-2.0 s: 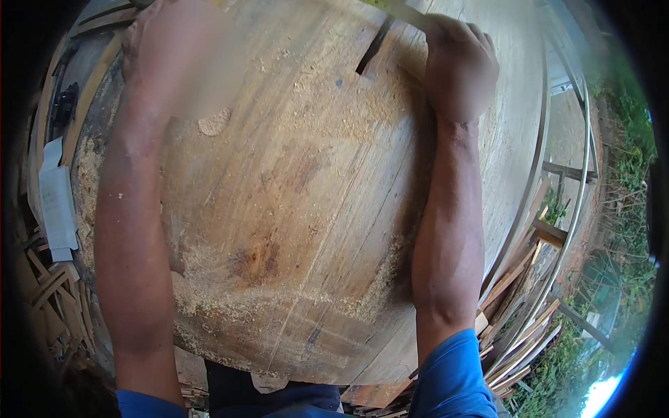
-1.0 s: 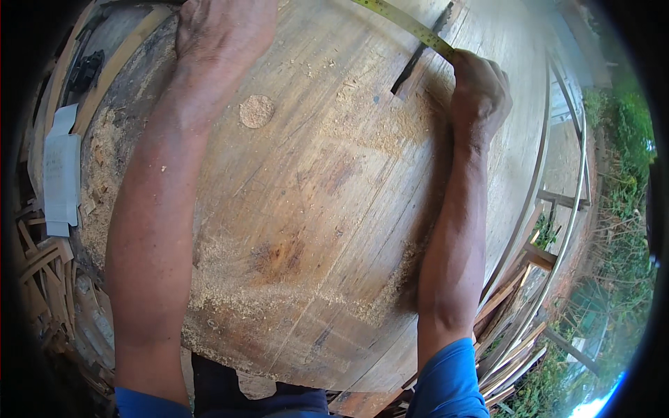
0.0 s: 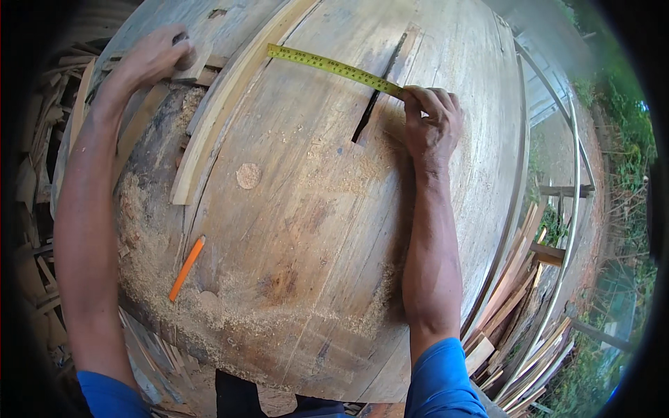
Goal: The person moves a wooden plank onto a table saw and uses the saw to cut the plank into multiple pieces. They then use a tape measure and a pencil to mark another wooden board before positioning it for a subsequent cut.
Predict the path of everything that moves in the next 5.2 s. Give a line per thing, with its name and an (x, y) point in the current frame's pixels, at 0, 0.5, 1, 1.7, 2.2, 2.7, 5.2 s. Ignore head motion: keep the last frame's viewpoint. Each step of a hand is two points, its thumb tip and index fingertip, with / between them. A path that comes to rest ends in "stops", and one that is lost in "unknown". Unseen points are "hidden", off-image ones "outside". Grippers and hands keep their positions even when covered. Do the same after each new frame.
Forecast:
flat yellow ruler: (340, 68) (378, 17) (373, 22) (374, 24) (372, 26) (369, 31) (174, 107)
left hand: (190, 43)/(182, 31) (177, 68)/(193, 47) (198, 53)/(183, 52) (276, 58)/(249, 57) (271, 60)/(247, 60) (274, 59)/(248, 63) (85, 207)/(94, 224)
right hand: (408, 96)/(407, 92) (426, 53)/(428, 50) (425, 60)/(422, 55) (423, 61)/(422, 57) (422, 63)/(421, 56) (421, 69)/(421, 60) outside

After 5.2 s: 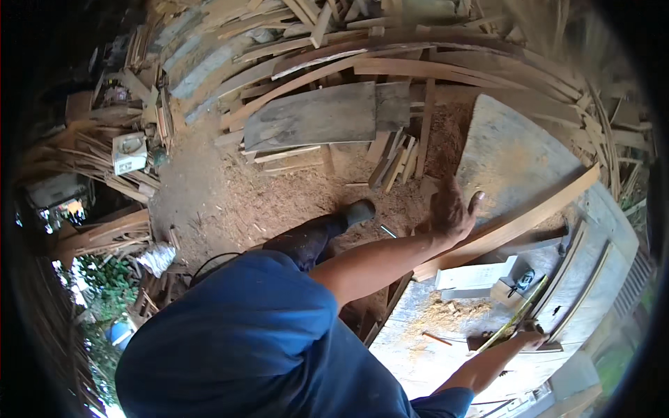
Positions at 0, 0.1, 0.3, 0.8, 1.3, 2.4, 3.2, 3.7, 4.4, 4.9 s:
gray wooden plank: (311, 116) (311, 116) (311, 116) (311, 116) (311, 116) (272, 129) (380, 321) (384, 305) (397, 301) (402, 306)
orange carpenter pencil: (438, 339) (438, 339) (435, 335) hidden hidden (457, 299) stops
left hand: (478, 192)/(451, 176) (482, 191)/(456, 174) (414, 191)/(410, 174) (308, 176)/(312, 180) (313, 135)/(322, 134) (222, 198)/(233, 184) (341, 337)/(348, 324) (339, 305)/(359, 293) (354, 300)/(372, 286) (364, 303)/(382, 289)
right hand: (551, 327)/(550, 327) (544, 331)/(545, 332) (448, 329)/(455, 331) (452, 310)/(474, 318) (446, 314)/(460, 322) (401, 320)/(425, 320) (327, 358)/(330, 346) (337, 346)/(340, 341) (282, 403)/outside (282, 406)/outside

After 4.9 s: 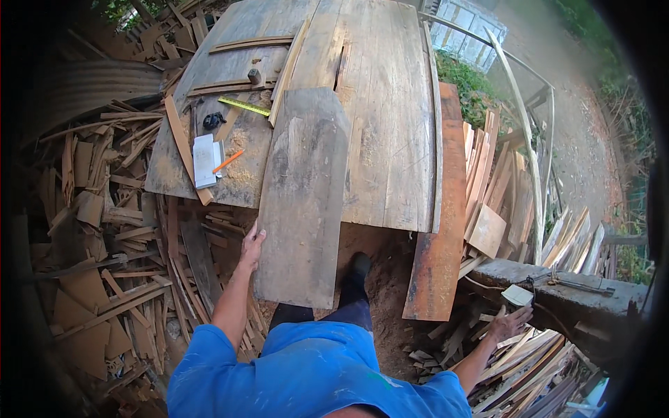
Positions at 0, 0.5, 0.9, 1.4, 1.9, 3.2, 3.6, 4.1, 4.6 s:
gray wooden plank: (303, 194) (302, 186) (306, 176) (310, 169) (307, 167) (318, 245) (306, 212) stops
black tape measure: (213, 121) (213, 121) (213, 121) (213, 121) (213, 121) (217, 119) (221, 119) (301, 166) (382, 138)
left hand: (266, 231)/(262, 218) (265, 222)/(261, 209) (269, 210)/(257, 199) (270, 201)/(255, 198) (273, 193)/(257, 199) (275, 290)/(280, 286) (250, 250)/(255, 244) (285, 161)/(288, 160) (274, 126)/(272, 127)
right hand: (506, 308)/(528, 302) (319, 298)/(312, 270) (327, 279)/(316, 256) (328, 273)/(317, 248) (330, 261)/(319, 238) (215, 125)/(208, 120) (214, 131)/(217, 113) (291, 172)/(294, 155) (376, 144)/(374, 135)

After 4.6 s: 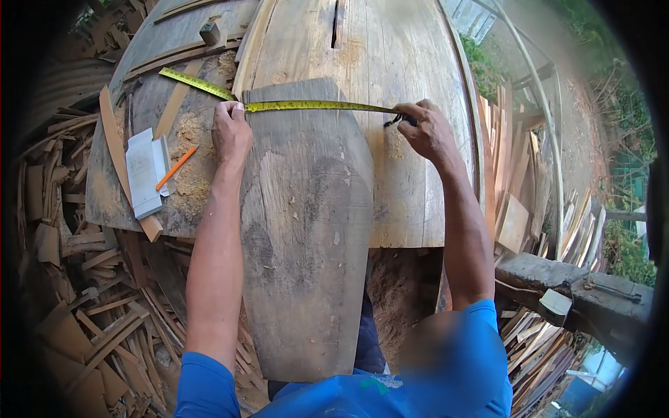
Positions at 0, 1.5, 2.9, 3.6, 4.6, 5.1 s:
gray wooden plank: (305, 219) (305, 219) (305, 219) (299, 237) (352, 233) (361, 227)
black tape measure: (412, 116) (402, 116) (400, 114) (224, 101) (205, 111) (205, 111)
claw hammer: (129, 110) (129, 110) (129, 110) (129, 110) (112, 60) (102, 74)
left hand: (238, 103)/(235, 105) (251, 112)/(235, 112) (250, 118)/(232, 116) (233, 183)/(212, 166) (283, 220)/(280, 172) (287, 206)/(283, 165)
right hand: (402, 124)/(397, 110) (399, 124)/(400, 114) (402, 125)/(402, 116) (227, 109)/(224, 98) (120, 64)/(124, 60) (103, 61)/(108, 59)

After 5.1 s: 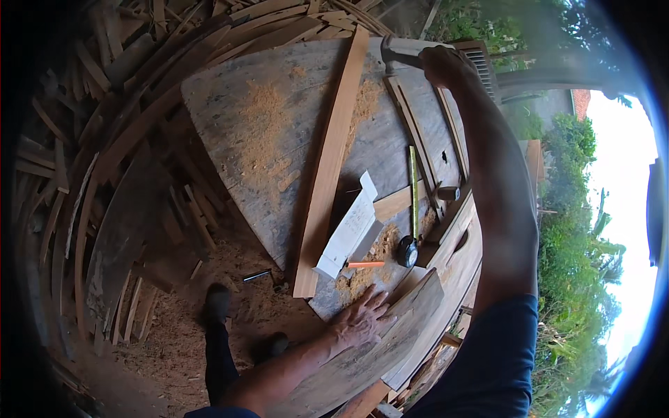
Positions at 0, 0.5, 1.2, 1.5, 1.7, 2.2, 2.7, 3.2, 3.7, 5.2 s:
gray wooden plank: (371, 357) (372, 355) (340, 368) (342, 349) (358, 339) (328, 326) (354, 311) (362, 304) (373, 294) (389, 282)
claw hammer: (414, 61) (411, 50) (381, 104) (374, 132) stops
left hand: (380, 339)/(393, 316) (381, 339)/(394, 316) (377, 335)/(390, 312) (366, 327)/(379, 302) (372, 331)/(386, 307) (360, 342)/(376, 321) (374, 339)/(391, 313) (383, 331)/(399, 303) (395, 318)/(410, 291) (401, 303)/(418, 273)
right hand: (434, 66)/(427, 63) (426, 63)/(418, 56) (378, 115)/(378, 107) (383, 217)/(402, 196) (347, 379)/(367, 365) (299, 414)/(308, 400) (336, 395)/(347, 383) (345, 389)/(355, 377) (356, 377)/(365, 366) (348, 380)/(362, 363)

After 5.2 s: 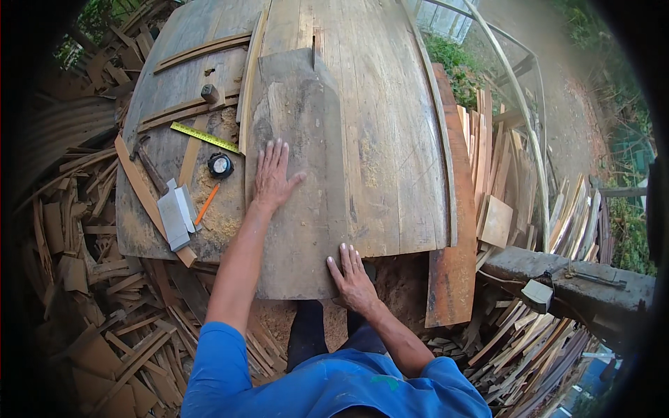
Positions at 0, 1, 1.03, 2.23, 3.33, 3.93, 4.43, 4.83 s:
gray wooden plank: (299, 167) (296, 154) (295, 153) (295, 140) (303, 102) (301, 85) (299, 72) (304, 62)
left hand: (305, 177)/(285, 143) (296, 278)/(295, 233) (295, 277)/(294, 232) (293, 251)/(292, 199) unknown
right hand: (340, 282)/(333, 258) (335, 271)/(329, 232) (334, 271)/(328, 231) (338, 244)/(336, 201) (339, 201)/(337, 162) unknown

